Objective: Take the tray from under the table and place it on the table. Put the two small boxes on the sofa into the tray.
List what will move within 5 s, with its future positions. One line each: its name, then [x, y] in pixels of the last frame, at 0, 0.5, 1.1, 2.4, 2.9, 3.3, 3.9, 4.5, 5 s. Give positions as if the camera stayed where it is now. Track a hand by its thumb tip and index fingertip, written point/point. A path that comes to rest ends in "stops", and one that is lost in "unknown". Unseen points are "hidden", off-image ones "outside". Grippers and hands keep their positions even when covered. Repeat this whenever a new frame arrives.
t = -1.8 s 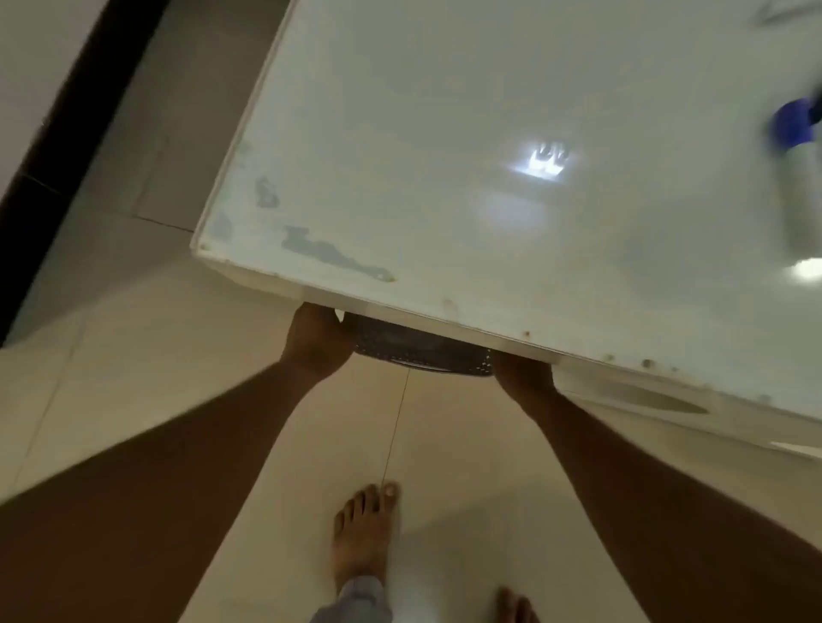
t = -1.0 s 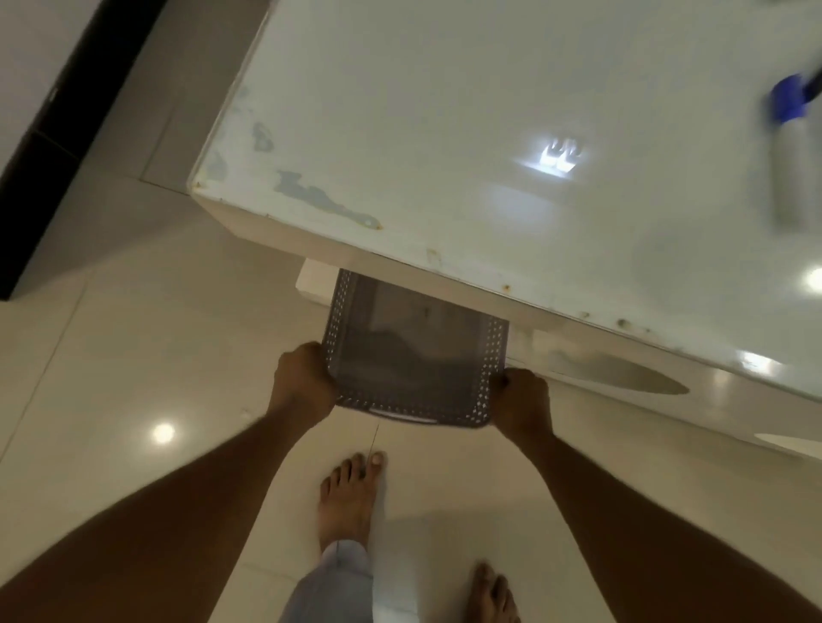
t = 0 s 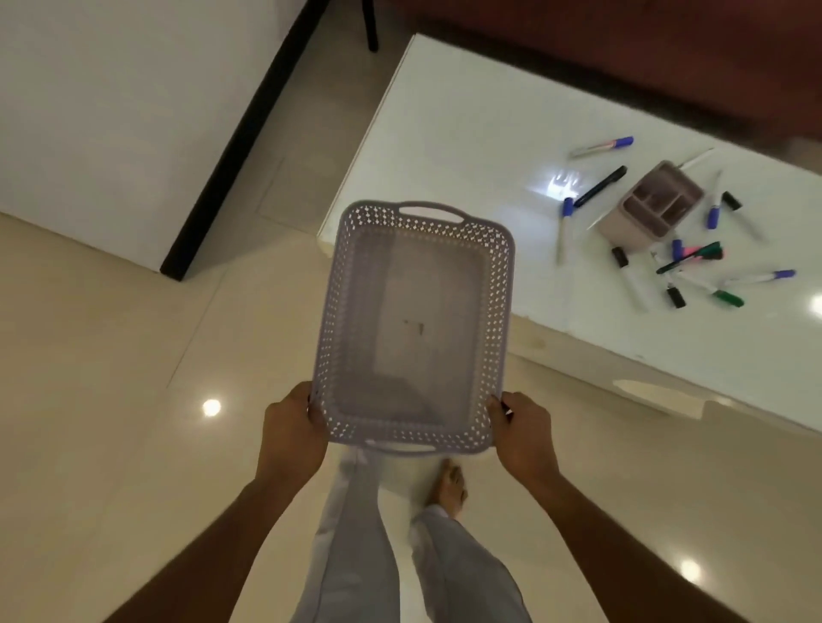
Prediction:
gray perforated plastic tray: [414, 326] [475, 145] [467, 162] [486, 147] stops
left hand: [312, 404]/[326, 400] [388, 171]/[387, 179] [385, 183]/[387, 186] outside outside outside outside outside outside
right hand: [495, 400]/[492, 417] [530, 204]/[525, 222] [522, 210]/[512, 226] outside outside outside outside outside outside

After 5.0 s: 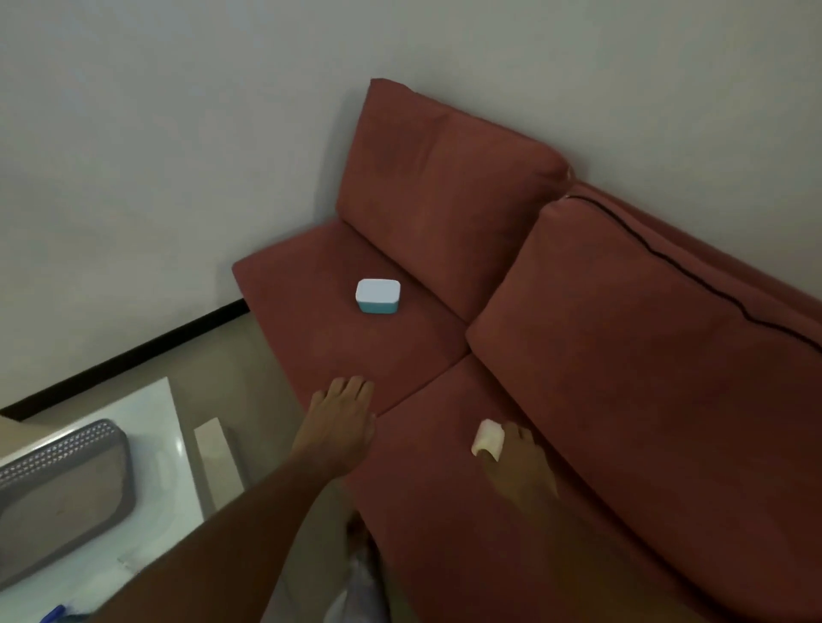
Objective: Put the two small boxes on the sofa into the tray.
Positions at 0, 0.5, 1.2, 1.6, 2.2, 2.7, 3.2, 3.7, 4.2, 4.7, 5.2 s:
small pink-lidded box: [488, 439] [483, 422] [470, 417] [398, 346] [403, 339] [360, 339] [144, 372] [87, 465] [96, 464] [89, 463] [82, 461]
teal box with white lid: [378, 294] [378, 294] [378, 294] [381, 292] [376, 316] [328, 352] [111, 418] [95, 501] [103, 503] [97, 502] [80, 495]
left hand: [375, 414]/[371, 392] [377, 321]/[380, 312] [412, 332]/[417, 325] [375, 299]/[378, 280] [382, 297]/[370, 308] [315, 333]/[322, 346] [79, 413]/[91, 419] [60, 504]/[71, 514] [70, 507]/[74, 522] [66, 506]/[52, 534] [51, 497]/[31, 524]
right hand: [480, 449]/[503, 420] [460, 397]/[486, 401] [452, 403]/[477, 402] [400, 322]/[404, 336] [389, 326]/[407, 330] [348, 335]/[350, 332] [133, 374]/[136, 369] [74, 461]/[74, 453] [94, 459]/[83, 451] [94, 468]/[62, 468] [81, 466]/[60, 455]

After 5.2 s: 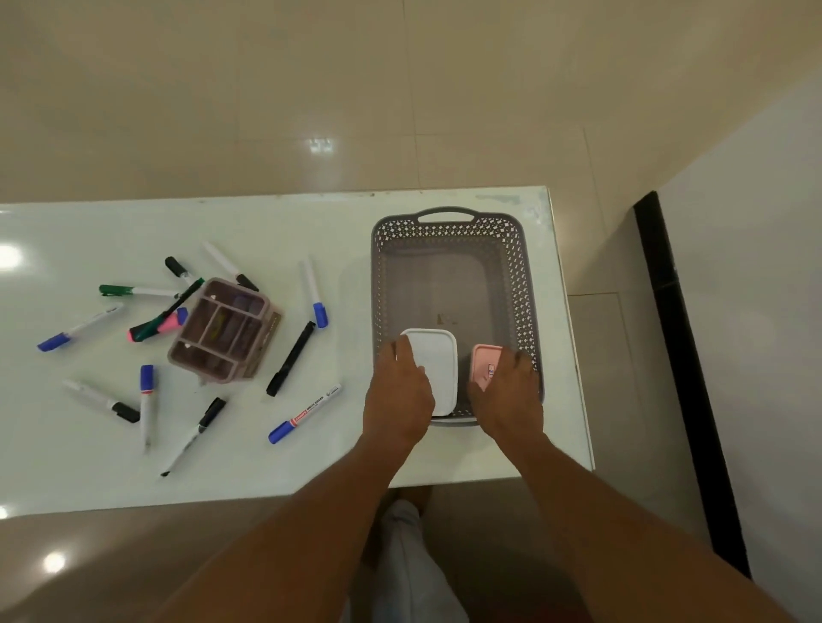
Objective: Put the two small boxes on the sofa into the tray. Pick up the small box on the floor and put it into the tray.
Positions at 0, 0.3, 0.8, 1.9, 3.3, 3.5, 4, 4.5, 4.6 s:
left hand: [426, 365]/[404, 335] [365, 417]/[356, 378] [65, 547]/[69, 518] outside outside outside outside outside outside
right hand: [470, 379]/[507, 349] [459, 392]/[487, 362] [220, 430]/[249, 386] outside outside/[12, 348] outside outside outside outside

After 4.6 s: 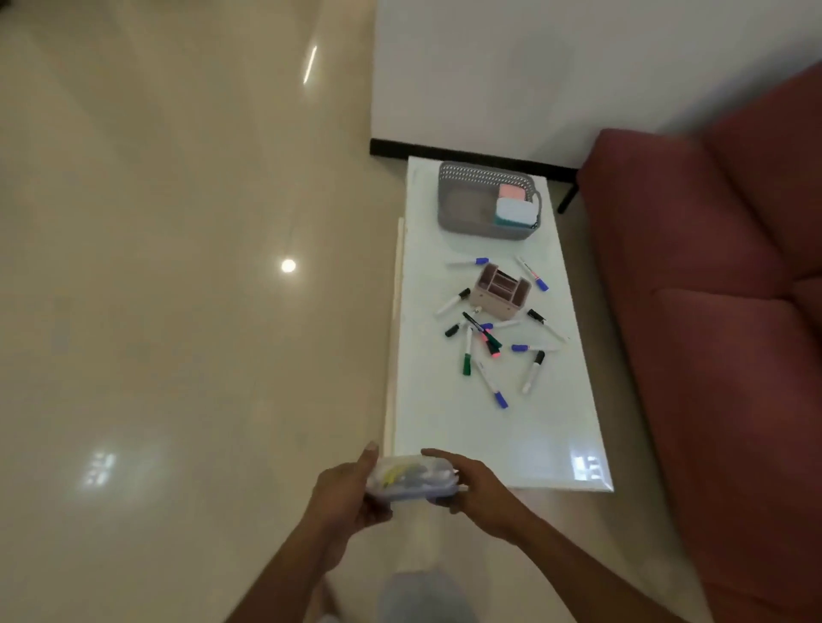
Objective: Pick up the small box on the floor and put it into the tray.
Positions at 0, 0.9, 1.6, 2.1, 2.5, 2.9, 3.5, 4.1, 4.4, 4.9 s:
small pink-lidded box: [511, 194] [511, 194] [511, 194] [511, 194] [511, 194] [518, 191] [518, 183] [517, 181] [517, 180] [516, 174]
square box with blue-gray lid: [414, 478] [392, 222] [446, 173] [465, 194] [464, 187] stops
left hand: [378, 447]/[386, 474] [371, 203]/[379, 197] [440, 141]/[443, 150] [466, 174]/[464, 177] [479, 173]/[482, 177] [499, 193]/[522, 196] [501, 191]/[517, 189] [498, 189]/[513, 190] [497, 190]/[513, 190] [497, 184]/[511, 183]
right hand: [442, 491]/[426, 460] [398, 218]/[400, 231] [447, 175]/[452, 180] [465, 197]/[464, 198] [480, 196]/[479, 204] [507, 199]/[527, 216] [515, 211]/[513, 218] [513, 217]/[512, 222] [516, 218]/[512, 222] [518, 206]/[519, 214]

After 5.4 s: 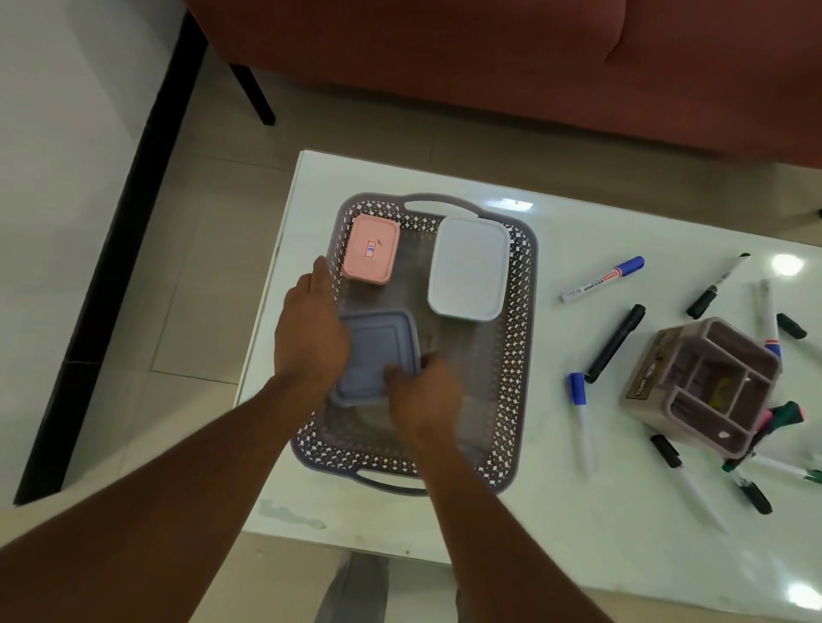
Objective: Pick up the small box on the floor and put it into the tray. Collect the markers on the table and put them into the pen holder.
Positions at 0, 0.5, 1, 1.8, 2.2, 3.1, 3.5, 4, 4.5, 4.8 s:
teal box with white lid: [469, 267] [469, 267] [443, 266] [458, 252] stops
square box with blue-gray lid: [375, 356] [375, 320] [373, 330] [373, 330] [376, 320] [372, 322] stops
left hand: [328, 321]/[315, 256] [326, 315]/[312, 257] [322, 330]/[311, 266] [324, 325]/[308, 264] [326, 323]/[311, 261] [317, 318]/[320, 303] [318, 317]/[322, 293] [310, 334]/[312, 303] [526, 420]/[517, 394] [654, 458]/[635, 436]
right hand: [391, 362]/[412, 365] [411, 325]/[428, 334] [445, 284]/[478, 253] [476, 301]/[476, 233] [375, 364]/[371, 371] [506, 370]/[519, 365] [386, 370]/[402, 349] [515, 399]/[516, 389] [597, 444]/[589, 439] [673, 490]/[662, 469]

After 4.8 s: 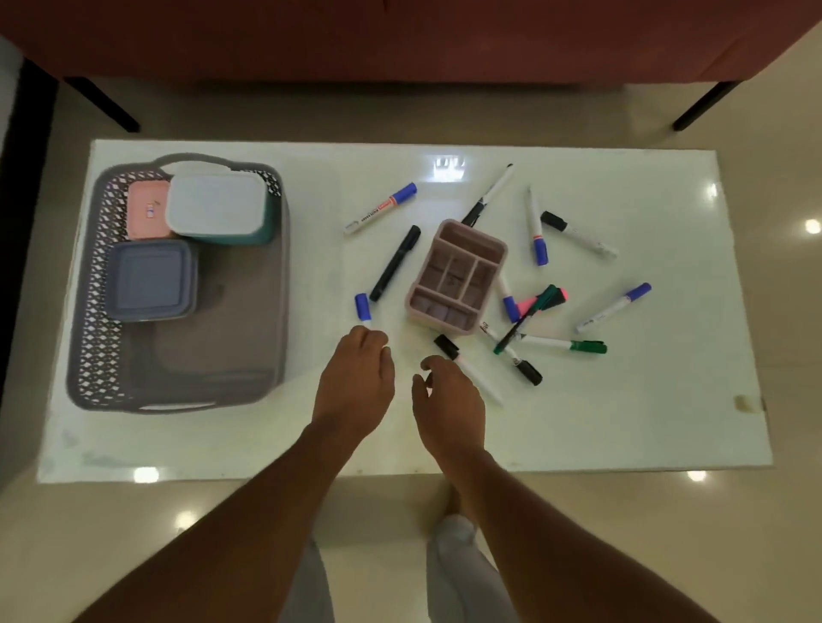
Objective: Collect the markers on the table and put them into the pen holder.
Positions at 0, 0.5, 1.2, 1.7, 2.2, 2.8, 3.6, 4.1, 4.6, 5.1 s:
white marker with blue cap: [365, 315] [361, 321] [419, 262] [408, 287] [409, 294] stops
white marker with black cap: [467, 367] [449, 355] [465, 280] [442, 302] [426, 297] [423, 290] stops
white marker with black cap: [512, 356] [512, 356] [512, 356] [512, 356] [512, 356] [512, 356] [525, 286] [438, 299] [427, 300] [427, 300]
white marker with green cap: [564, 343] [564, 343] [564, 343] [564, 343] [564, 343] [564, 343] [564, 343] [564, 343] [546, 341] [555, 360]
left hand: [389, 345]/[385, 332] [375, 340]/[355, 342] [431, 292]/[424, 270] [420, 297]/[411, 280] [420, 313]/[406, 276] [450, 381]/[447, 370] [494, 326]/[485, 313] [441, 321]/[420, 306] [516, 347]/[510, 343] [517, 323]/[502, 316]
right hand: [421, 372]/[424, 359] [451, 362]/[453, 352] [457, 286]/[473, 267] [437, 308]/[433, 295] [443, 306]/[435, 292] [531, 381]/[538, 359] [540, 280]/[536, 247] [453, 298]/[437, 282] [574, 321]/[571, 304] [578, 335]/[590, 351]

